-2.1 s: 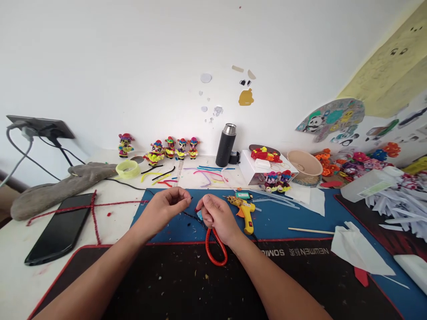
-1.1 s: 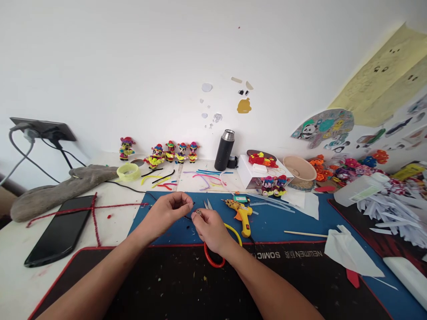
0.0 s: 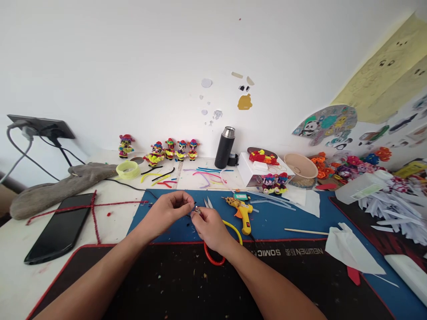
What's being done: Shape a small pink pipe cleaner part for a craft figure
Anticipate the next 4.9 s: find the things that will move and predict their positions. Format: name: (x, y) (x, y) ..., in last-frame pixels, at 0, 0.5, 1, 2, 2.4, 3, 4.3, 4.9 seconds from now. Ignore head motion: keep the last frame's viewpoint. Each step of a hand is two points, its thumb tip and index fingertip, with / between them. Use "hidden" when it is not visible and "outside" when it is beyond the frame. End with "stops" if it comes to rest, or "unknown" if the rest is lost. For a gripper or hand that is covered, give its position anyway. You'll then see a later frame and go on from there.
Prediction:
right hand: (190, 212)/(199, 224) (189, 211)/(199, 222) (201, 199)/(203, 207) (201, 198)/(203, 204) (197, 202)/(200, 207) (198, 202)/(201, 207) (200, 199)/(206, 205) (197, 202)/(201, 207)

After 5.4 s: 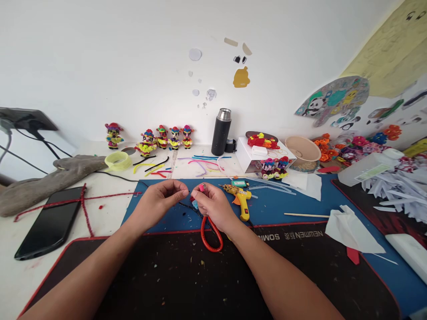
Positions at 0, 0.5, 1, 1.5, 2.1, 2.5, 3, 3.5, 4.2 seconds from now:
tiny dark pipe cleaner piece: (189, 191) (190, 193) (186, 190) (190, 194) (179, 182) (189, 193) stops
left hand: (192, 190)/(186, 194) (192, 192)/(187, 196) (191, 189)/(185, 193) (193, 192)/(188, 196) (183, 180)/(171, 198) (191, 191)/(188, 192) (191, 193)/(189, 196) stops

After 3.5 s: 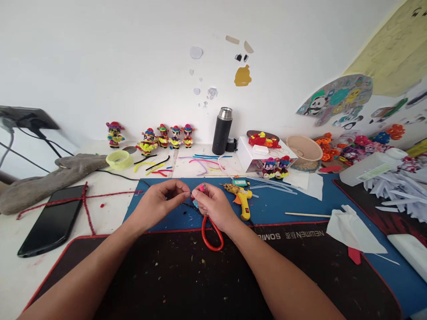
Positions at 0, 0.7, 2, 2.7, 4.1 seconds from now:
right hand: (190, 190)/(198, 196) (190, 189)/(199, 196) (192, 190)/(198, 196) (191, 188)/(201, 195) (185, 198)/(197, 210)

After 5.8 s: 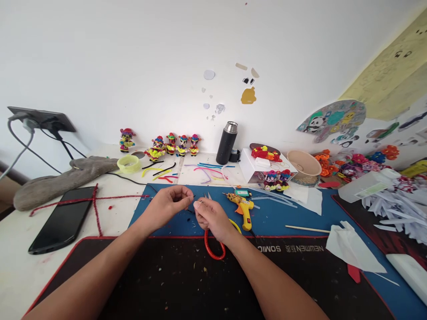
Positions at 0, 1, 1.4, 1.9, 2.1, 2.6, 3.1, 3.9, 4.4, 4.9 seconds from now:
right hand: (193, 202)/(201, 212) (199, 198)/(201, 202) (199, 197)/(202, 202) (199, 198)/(201, 203) (201, 195)/(203, 200) (200, 195)/(202, 201) (199, 196)/(201, 202) stops

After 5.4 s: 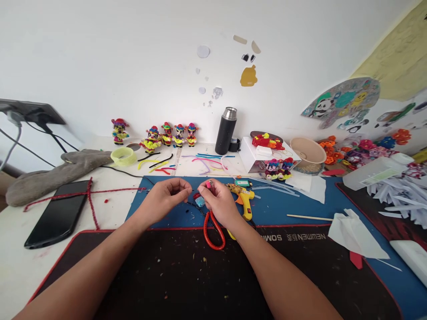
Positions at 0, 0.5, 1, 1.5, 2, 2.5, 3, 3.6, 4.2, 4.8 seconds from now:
tiny dark pipe cleaner piece: (193, 189) (192, 192) (192, 186) (194, 192) (187, 203) (183, 210) hidden hidden (183, 210) (183, 210)
tiny dark pipe cleaner piece: (187, 211) (187, 211) (187, 211) (187, 211) (187, 211) (187, 211) (187, 211) (187, 211) (187, 211) (186, 202)
left hand: (194, 189)/(190, 194) (195, 190)/(191, 195) (195, 185)/(189, 193) (196, 191)/(192, 195) (187, 203)/(184, 207) (181, 208)/(179, 212) (180, 206)/(178, 211) (181, 208)/(182, 212) (181, 201)/(182, 204) (187, 207)/(187, 209)
right hand: (198, 186)/(200, 191) (195, 190)/(197, 194) (197, 188)/(199, 193) (196, 191)/(198, 195) (195, 192)/(196, 196) (193, 194)/(195, 197) (193, 194)/(194, 198) stops

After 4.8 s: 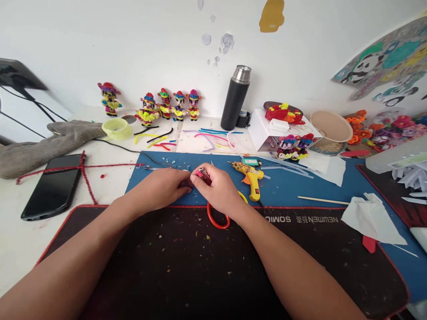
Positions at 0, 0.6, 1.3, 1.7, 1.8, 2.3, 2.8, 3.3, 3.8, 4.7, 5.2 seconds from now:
tiny dark pipe cleaner piece: (188, 180) (186, 170) (189, 166) (192, 170) (192, 171) (193, 171) (193, 170) (191, 167) (189, 162) (193, 166) (193, 168)
left hand: (189, 186)/(189, 187) (189, 163)/(185, 167) (193, 164)/(186, 162) (195, 171)/(191, 166) (195, 172)/(192, 167) (195, 171)/(193, 169) (196, 170)/(192, 175) (192, 168)/(189, 172) (192, 162)/(186, 166) (194, 166)/(190, 170) (193, 168)/(191, 171)
right hand: (193, 175)/(194, 179) (193, 174)/(194, 178) (196, 170)/(196, 174) (194, 172)/(196, 174) (195, 172)/(196, 174) (197, 170)/(198, 174) (196, 171)/(197, 174) (194, 170)/(196, 174) (201, 160)/(201, 179) (191, 175)/(204, 186) (192, 179)/(202, 188)

